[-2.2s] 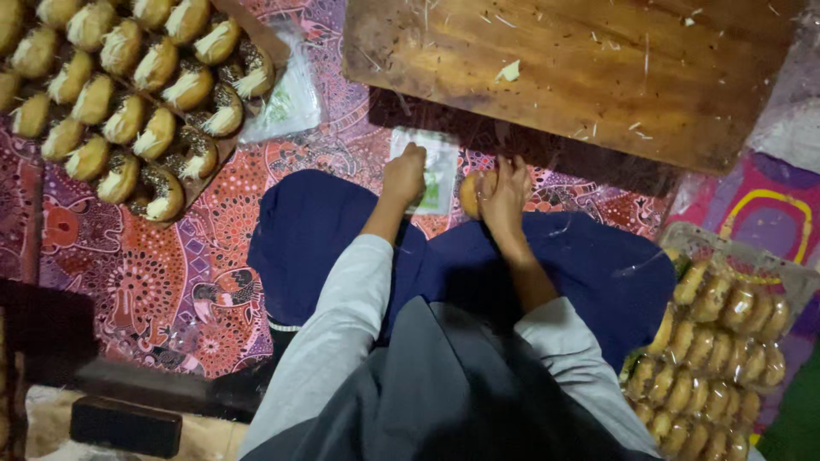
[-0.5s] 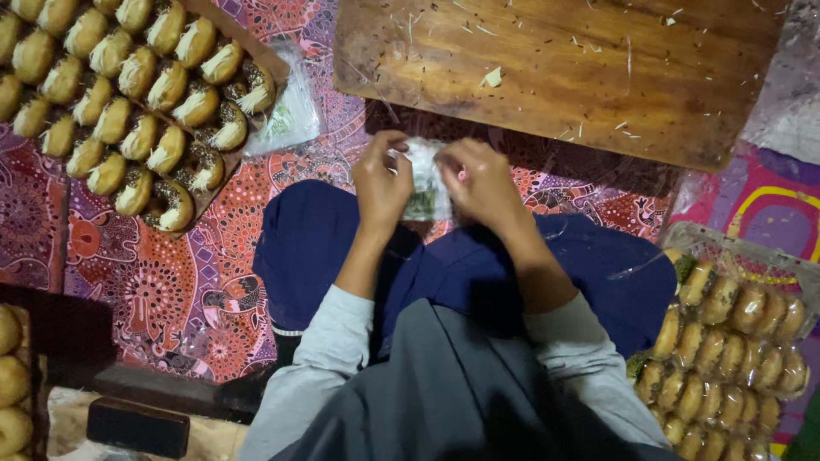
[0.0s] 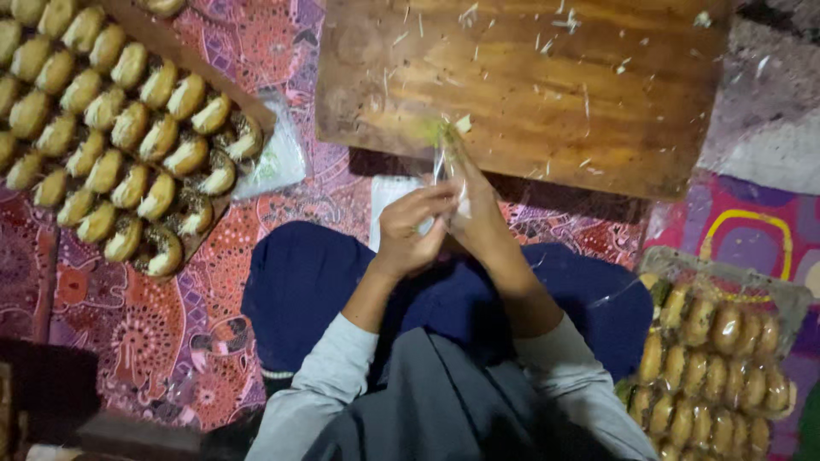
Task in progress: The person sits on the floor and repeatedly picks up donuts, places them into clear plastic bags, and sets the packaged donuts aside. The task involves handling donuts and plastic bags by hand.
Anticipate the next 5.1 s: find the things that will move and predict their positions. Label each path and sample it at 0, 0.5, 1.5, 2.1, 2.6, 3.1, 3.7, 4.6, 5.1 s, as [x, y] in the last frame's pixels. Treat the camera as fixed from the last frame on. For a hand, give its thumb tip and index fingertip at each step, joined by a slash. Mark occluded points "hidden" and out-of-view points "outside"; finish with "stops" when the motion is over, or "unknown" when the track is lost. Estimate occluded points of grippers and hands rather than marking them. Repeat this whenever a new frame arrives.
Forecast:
clear plastic bag with green logo: [442, 160] [374, 67] [391, 80] [350, 186] [318, 290] [326, 291] [317, 288] [327, 284] [329, 272]
chocolate sprinkle and cream donut: hidden outside [394, 81] [344, 185] [307, 303] [319, 303] [308, 302] [315, 301] [322, 279]
left hand: [440, 210]/[432, 184] [338, 44]/[336, 33] [397, 122]/[387, 95] [405, 265]/[358, 215] [288, 278]/[300, 271] [311, 281]/[317, 274] [279, 280]/[285, 271] [285, 286]/[296, 278] [281, 272]/[305, 259]
right hand: [436, 192]/[441, 141] outside [396, 122]/[416, 58] [373, 211]/[379, 155] [319, 293]/[318, 286] [323, 264]/[304, 246] [328, 274]/[320, 265] [370, 216]/[373, 184] [346, 251]/[332, 244]

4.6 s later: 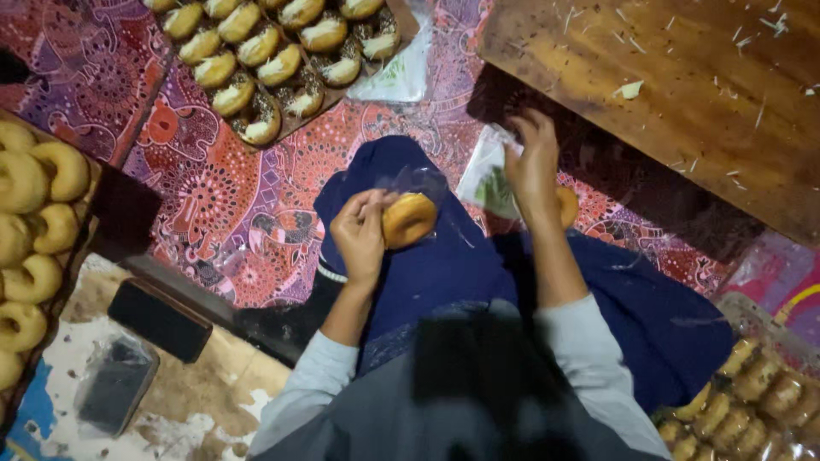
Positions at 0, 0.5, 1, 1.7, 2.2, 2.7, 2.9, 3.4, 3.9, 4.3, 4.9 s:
bagged donut: [562, 206] [562, 206] [562, 206] [581, 230] [594, 247] outside hidden hidden hidden hidden hidden
clear plastic bag with green logo: [410, 214] [408, 208] [407, 206] [539, 213] [554, 229] outside hidden hidden hidden hidden hidden
chocolate sprinkle and cream donut: [407, 219] [408, 208] [407, 206] [541, 212] [555, 227] outside hidden hidden hidden hidden hidden
clear plastic bag with green logo: [489, 175] [489, 175] [489, 175] [489, 175] [489, 175] [489, 175] [489, 175] [489, 175] [509, 168] [515, 175] [535, 43]
left hand: [376, 199]/[385, 196] [367, 189]/[391, 186] [368, 184]/[365, 202] [525, 189]/[502, 195] [564, 214]/[554, 210] [540, 220]/[527, 216] [487, 168]/[477, 163] [474, 153]/[471, 152] [515, 143]/[499, 97] [528, 128]/[530, 117] [500, 2]/outside
right hand: [481, 158]/[497, 127] [435, 190]/[421, 181] [429, 166]/[434, 168] [551, 207]/[562, 203] [583, 225]/[607, 200] outside outside [630, 236]/[661, 213] [524, 147]/[527, 138] [534, 130]/[533, 111] outside

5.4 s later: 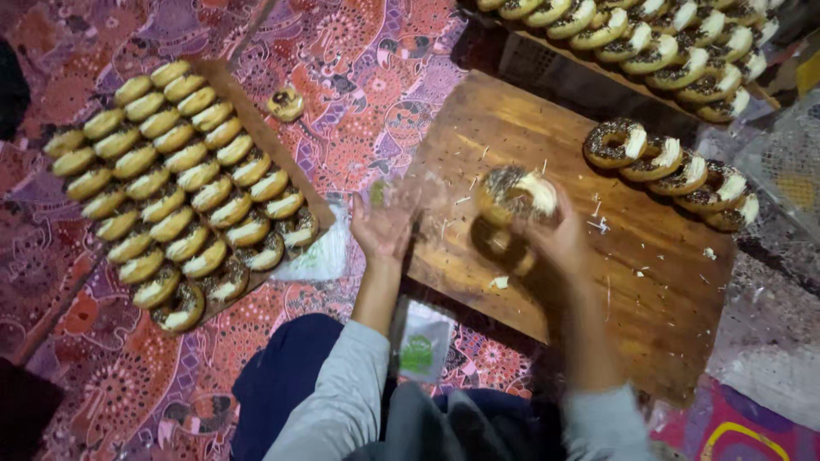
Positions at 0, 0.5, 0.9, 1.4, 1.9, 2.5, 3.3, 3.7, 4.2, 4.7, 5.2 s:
clear plastic bag with green logo: [401, 205] [411, 269] [393, 339] [304, 442] [315, 437] [326, 412] [323, 419] [423, 361] [492, 354] stops
chocolate sprinkle and cream donut: [516, 197] [406, 294] [377, 372] outside outside [318, 424] [320, 425] [422, 360] [493, 354] stops
clear plastic bag with green logo: [422, 341] [422, 341] [422, 341] [422, 341] [422, 341] [422, 341] [422, 341] [422, 341] [428, 338] [435, 347] [497, 350]
left hand: [353, 193]/[379, 180] [421, 299]/[416, 265] [426, 400]/[421, 381] [295, 388]/[303, 380] [302, 409]/[311, 397] [300, 380]/[311, 379] [297, 403]/[299, 417] [405, 361]/[400, 356] [439, 332]/[439, 326] [432, 321]/[435, 306] [466, 321]/[472, 319]
right hand: [509, 222]/[534, 178] [410, 294]/[440, 246] [416, 337]/[430, 297] [317, 425]/[315, 415] [394, 352]/[390, 332] [359, 369]/[358, 368] [357, 385]/[364, 394] [441, 340]/[446, 330] [458, 324]/[476, 314] [464, 327]/[464, 323] [519, 332]/[516, 324]

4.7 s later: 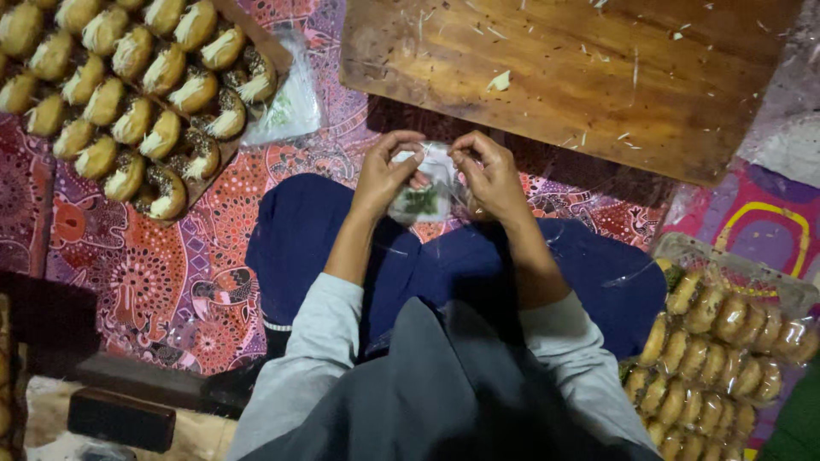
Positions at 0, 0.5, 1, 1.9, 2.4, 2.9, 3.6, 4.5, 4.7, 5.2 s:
clear plastic bag with green logo: [424, 183] [492, 167] [555, 101] outside outside outside [359, 201] [339, 217] [353, 233] [354, 219]
chocolate sprinkle and cream donut: outside outside outside outside outside outside [358, 200] [339, 217] [353, 235] [354, 221]
left hand: [418, 160]/[420, 143] [456, 147]/[464, 142] [529, 103]/[544, 89] outside outside [532, 42]/outside [328, 202]/[336, 193] [313, 219]/[317, 208] [334, 224]/[337, 216] [291, 239]/[265, 219]
right hand: [455, 157]/[455, 153] [520, 145]/[516, 136] [566, 116]/[568, 80] outside outside [505, 12]/outside [377, 200]/[380, 182] [367, 205]/[355, 186] [352, 202]/[338, 175] [365, 230]/[365, 199]

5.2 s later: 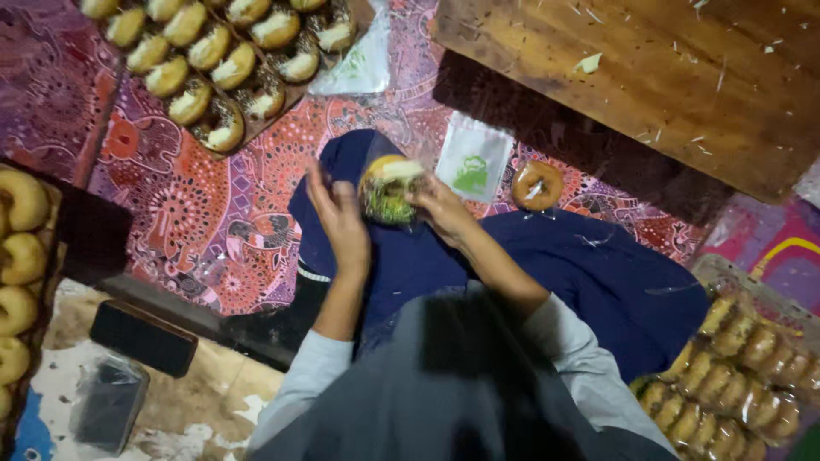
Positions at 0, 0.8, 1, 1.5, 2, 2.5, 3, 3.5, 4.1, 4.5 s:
clear plastic bag with green logo: [393, 187] [393, 195] [453, 186] [527, 181] [533, 182] [541, 184] [550, 185] stops
chocolate sprinkle and cream donut: [392, 190] [393, 195] [452, 186] [528, 180] [534, 182] [542, 183] [550, 185] stops
clear plastic bag with green logo: [473, 158] [473, 158] [473, 158] [473, 158] [503, 131] [585, 90] outside [549, 12] [589, 76] [481, 141]
chocolate sprinkle and cream donut: hidden hidden hidden hidden hidden hidden outside outside [602, 59] [476, 134]
left hand: [342, 185]/[316, 163] [367, 207]/[366, 217] [434, 192]/[430, 192] [467, 149]/[472, 144] [473, 105]/[468, 77] [541, 43]/[540, 25] outside outside [565, 131]/[517, 90] [482, 202]/[491, 174]
right hand: [405, 197]/[407, 169] [428, 199]/[439, 209] [482, 178]/[486, 172] [541, 151]/[567, 139] [528, 140]/[535, 115] [545, 129]/[555, 85] outside [575, 68]/[617, 7] [566, 100]/[627, 39] [487, 165]/[502, 117]

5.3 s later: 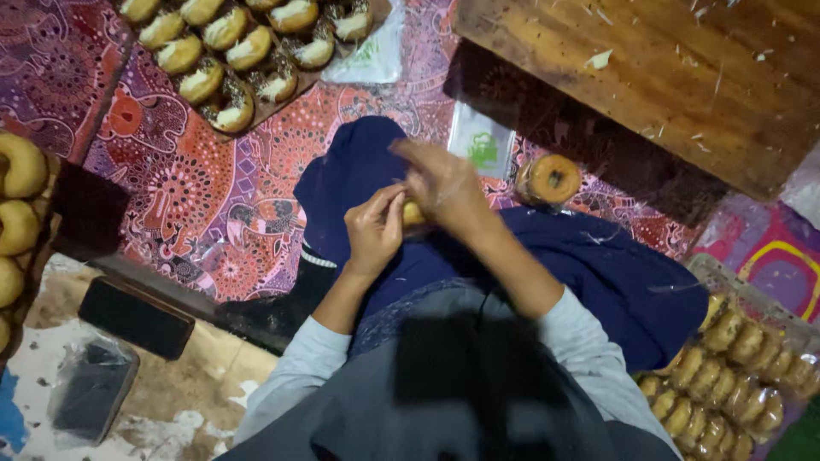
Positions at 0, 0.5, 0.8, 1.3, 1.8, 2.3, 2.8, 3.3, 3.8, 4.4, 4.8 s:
clear plastic bag with green logo: [551, 179] [551, 179] [551, 179] [551, 179] [551, 179] [551, 179] [551, 179] hidden hidden [628, 252] [738, 367]
chocolate sprinkle and cream donut: [552, 179] [552, 179] [552, 179] [552, 179] [552, 179] [552, 179] [552, 179] hidden hidden [630, 252] [739, 367]
clear plastic bag with green logo: [414, 209] [410, 207] [407, 207] [390, 188] [392, 221] [393, 193] [401, 215] [544, 186] [548, 183] [620, 241] [738, 360]
chocolate sprinkle and cream donut: [413, 211] [409, 210] [406, 210] [393, 195] [394, 222] [395, 195] [404, 214] [549, 186] [549, 183] [628, 241] [739, 360]
left hand: [396, 198]/[401, 188] [402, 196]/[405, 189] [389, 195]/[394, 185] [379, 199]/[376, 186] [358, 203]/[371, 201] [355, 198]/[355, 209] [377, 231]/[368, 248] [509, 182]/[496, 175] [536, 182]/[538, 172] [598, 274]/[645, 258] [488, 129]/[485, 113]
right hand: [417, 168]/[408, 143] [414, 198]/[409, 171] [470, 196]/[459, 180] [417, 204]/[404, 197] [414, 201]/[400, 193] [435, 174]/[438, 190] [459, 222]/[456, 220] [567, 188]/[572, 181] [602, 174]/[584, 200] [647, 255]/[619, 237] [769, 382]/[785, 402]

